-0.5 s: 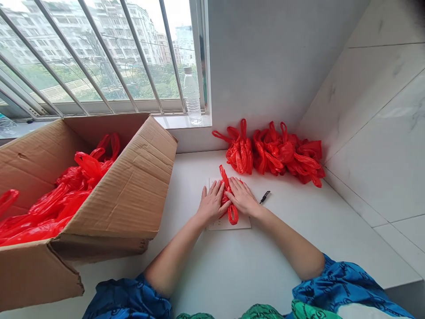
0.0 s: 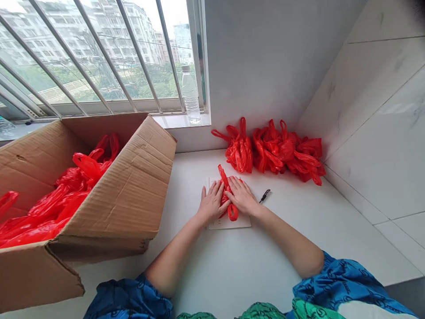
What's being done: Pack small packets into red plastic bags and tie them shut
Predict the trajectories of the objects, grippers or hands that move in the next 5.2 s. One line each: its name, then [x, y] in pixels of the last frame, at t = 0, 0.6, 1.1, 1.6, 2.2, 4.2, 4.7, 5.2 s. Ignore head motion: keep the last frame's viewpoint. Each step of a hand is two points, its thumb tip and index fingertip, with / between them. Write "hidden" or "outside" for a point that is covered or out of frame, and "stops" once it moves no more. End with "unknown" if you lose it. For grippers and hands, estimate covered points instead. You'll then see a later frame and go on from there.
left hand: [230, 200]/[225, 183] [232, 204]/[225, 187] [231, 204]/[226, 187] [221, 190]/[220, 178] [224, 192]/[225, 183] unknown

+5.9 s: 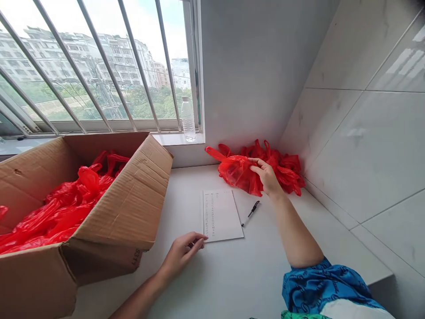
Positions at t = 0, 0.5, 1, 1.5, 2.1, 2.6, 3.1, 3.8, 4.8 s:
red plastic bag: [238, 172] [222, 208] [223, 212] [221, 212] [224, 211] [227, 208] [231, 216] [231, 223] [233, 223]
left hand: [202, 238]/[207, 239] [213, 203]/[216, 196] [209, 200]/[208, 205] [213, 209]/[219, 203] [212, 202]/[216, 194] [199, 198]/[199, 208] [222, 225]/[226, 227] [221, 235]/[213, 240] [226, 228]/[216, 226]
right hand: [251, 166]/[247, 160] [234, 203]/[231, 201] [240, 199]/[240, 202] [228, 210]/[228, 204] [239, 199]/[241, 191] [256, 195]/[256, 189] [240, 240]/[235, 217] [235, 220]/[237, 221] [240, 218]/[238, 218]

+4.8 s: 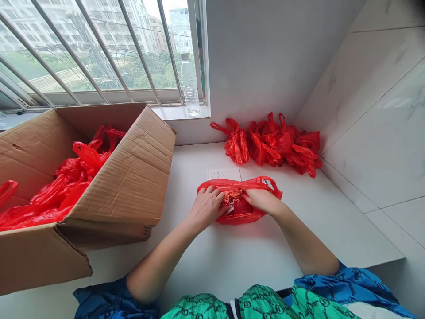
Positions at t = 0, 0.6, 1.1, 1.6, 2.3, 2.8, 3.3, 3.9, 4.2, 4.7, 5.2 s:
left hand: [230, 207]/[220, 205] [221, 202]/[226, 192] [223, 187]/[224, 187] [231, 197]/[229, 190] [224, 185]/[219, 191] [223, 184]/[219, 191] [221, 196]/[218, 202] [212, 220]/[211, 207] [223, 204]/[222, 196] [231, 200]/[224, 200] [230, 200]/[229, 199]
right hand: [245, 197]/[243, 197] [239, 191]/[235, 188] [232, 193]/[230, 194] [234, 186]/[233, 192] [229, 192]/[226, 190] [234, 190]/[235, 195] [238, 190]/[234, 189] [246, 214]/[245, 214] [237, 194]/[236, 193] [235, 193]/[231, 195] [235, 194]/[234, 191]

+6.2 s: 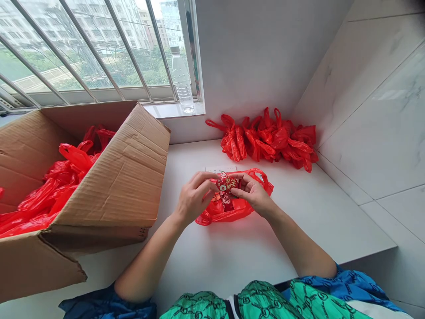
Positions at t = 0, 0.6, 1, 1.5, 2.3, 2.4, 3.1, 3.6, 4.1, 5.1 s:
red plastic bag: [231, 205] [231, 205] [231, 205] [232, 201] [232, 204] [232, 204] [230, 200] [230, 195] [224, 196] [218, 199]
red and gold candy packet: [227, 183] [227, 187] [224, 194] [233, 187] hidden hidden [235, 189] [235, 189] hidden hidden
dark red packet with round emblem: [226, 202] [226, 202] [226, 202] [226, 202] [227, 190] [228, 190] [226, 197] [226, 197] hidden hidden
left hand: [215, 187]/[217, 190] [221, 189]/[214, 199] [222, 188]/[219, 191] [221, 197]/[222, 198] [219, 187]/[218, 178] [220, 187]/[218, 177] [213, 187]/[212, 179] [204, 215]/[205, 217] [176, 137]/[172, 128] [208, 163]/[215, 157]
right hand: [232, 189]/[228, 178] [232, 195]/[229, 180] [229, 195]/[225, 189] [237, 186]/[235, 185] [233, 190]/[228, 183] [233, 189]/[230, 185] [242, 185]/[240, 181] [260, 173]/[261, 172] [275, 127]/[266, 125] [223, 161]/[220, 163]

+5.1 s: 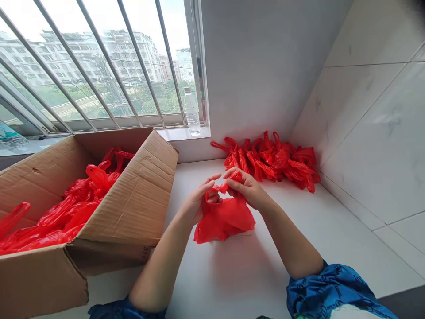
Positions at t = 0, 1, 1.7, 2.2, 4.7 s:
red plastic bag: [224, 218] [211, 203] [211, 221] [210, 221] hidden
left hand: [215, 182]/[221, 176] [196, 176]/[197, 174] [214, 209]/[211, 195] [214, 214]/[209, 197] [199, 268]/[207, 254]
right hand: [229, 181]/[225, 183] [258, 200]/[256, 199] [211, 221]/[211, 195] [212, 221]/[210, 200] [231, 193]/[229, 186]

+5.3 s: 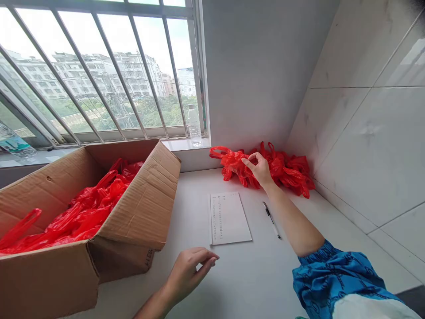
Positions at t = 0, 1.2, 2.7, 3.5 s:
red plastic bag: [234, 164] [226, 223] [230, 223] [234, 228]
left hand: [213, 260]/[217, 262] [222, 218]/[220, 221] [224, 221]/[223, 214] [208, 229]/[212, 234]
right hand: [243, 160]/[248, 160] [235, 216]/[232, 218] [241, 210]/[243, 204] [236, 230]/[244, 240]

